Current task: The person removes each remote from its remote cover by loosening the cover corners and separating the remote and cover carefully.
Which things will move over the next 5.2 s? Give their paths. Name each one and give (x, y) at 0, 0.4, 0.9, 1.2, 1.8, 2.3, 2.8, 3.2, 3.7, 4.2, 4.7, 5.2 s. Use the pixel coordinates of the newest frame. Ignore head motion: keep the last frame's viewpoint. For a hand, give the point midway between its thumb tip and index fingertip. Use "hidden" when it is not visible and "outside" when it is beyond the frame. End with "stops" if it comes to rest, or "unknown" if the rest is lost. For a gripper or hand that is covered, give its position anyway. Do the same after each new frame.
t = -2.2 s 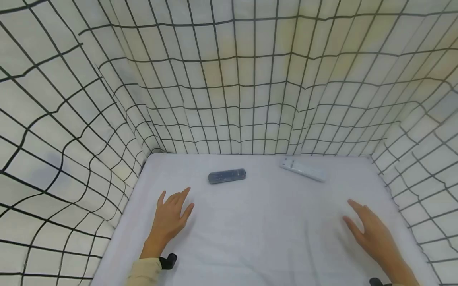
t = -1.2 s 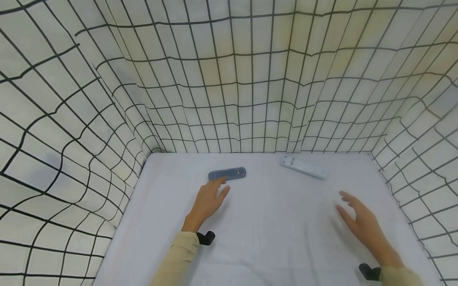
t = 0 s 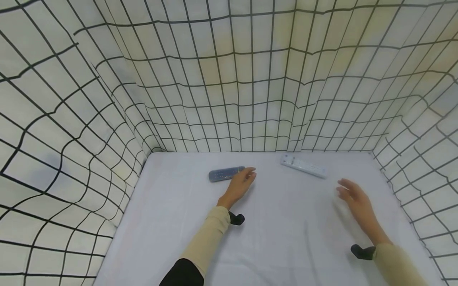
white remote in a clear cover: (304, 166) (304, 166) (304, 166) (304, 166) (304, 166) (303, 166) (304, 166) (305, 167) (306, 169) (310, 173) (307, 178) (300, 183)
left hand: (247, 171) (252, 168) (258, 164) (264, 163) (269, 160) (271, 158) (272, 160) (272, 162) (273, 164) (275, 170) (271, 175) (265, 177)
right hand: (330, 184) (328, 179) (325, 174) (326, 171) (322, 168) (321, 169) (319, 171) (318, 171) (321, 173) (326, 177) (323, 182) (315, 190)

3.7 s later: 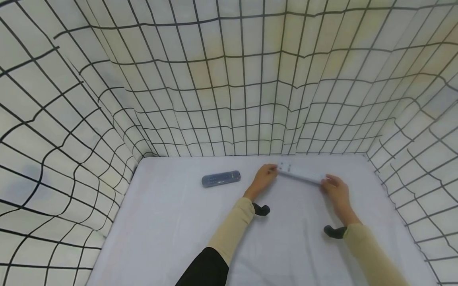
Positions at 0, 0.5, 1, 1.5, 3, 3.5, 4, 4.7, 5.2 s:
white remote in a clear cover: (301, 172) (304, 177) (302, 182) (295, 188) (279, 200) (274, 202) (274, 207) (272, 220) (267, 225)
left hand: (268, 168) (269, 174) (265, 179) (259, 182) (251, 183) (247, 185) (250, 190) (248, 206) (243, 216)
right hand: (315, 177) (320, 180) (318, 186) (310, 195) (290, 218) (287, 220) (279, 217) (269, 226) (266, 228)

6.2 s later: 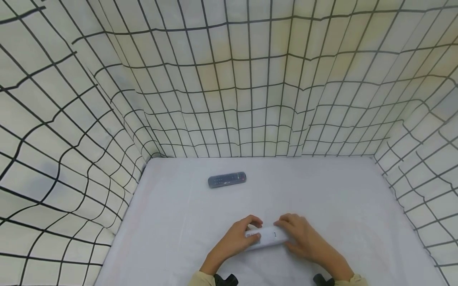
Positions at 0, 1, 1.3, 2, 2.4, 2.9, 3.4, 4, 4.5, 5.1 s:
white remote in a clear cover: (269, 236) (269, 232) (269, 230) (271, 226) (272, 223) (272, 221) (272, 220) stops
left hand: (253, 227) (255, 228) (255, 226) (256, 223) (257, 222) (257, 220) stops
right hand: (271, 231) (270, 228) (273, 224) (275, 214) (276, 208) (279, 205) (279, 204) (282, 203) stops

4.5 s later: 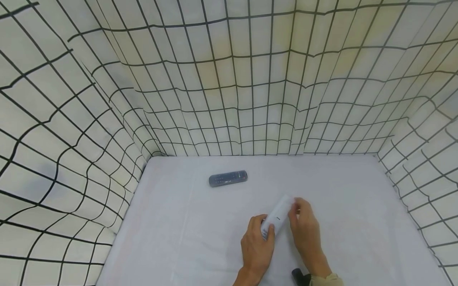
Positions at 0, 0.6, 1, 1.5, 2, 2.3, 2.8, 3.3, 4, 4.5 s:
white remote in a clear cover: (276, 218) (277, 220) (277, 220) (275, 221) (273, 222) (272, 222) (270, 223) (268, 222) (270, 222) (272, 228)

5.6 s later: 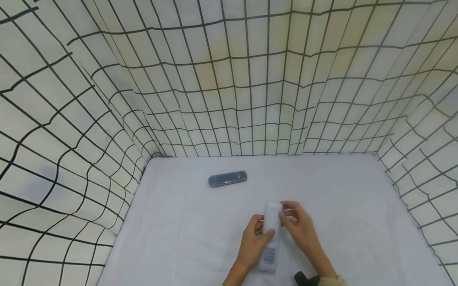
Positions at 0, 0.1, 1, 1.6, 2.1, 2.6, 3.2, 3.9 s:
right hand: (271, 208) (271, 208) (276, 208) (280, 209) (281, 208) (279, 208) (278, 209) (275, 213)

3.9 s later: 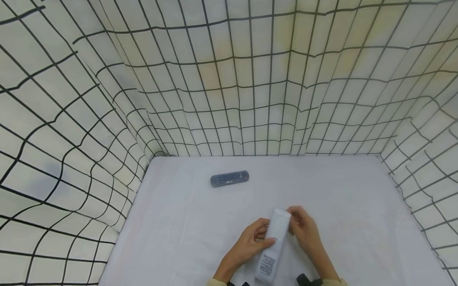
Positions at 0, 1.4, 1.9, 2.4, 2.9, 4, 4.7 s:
left hand: (266, 229) (267, 228) (267, 227) (267, 230) (268, 233) (268, 236) (269, 238)

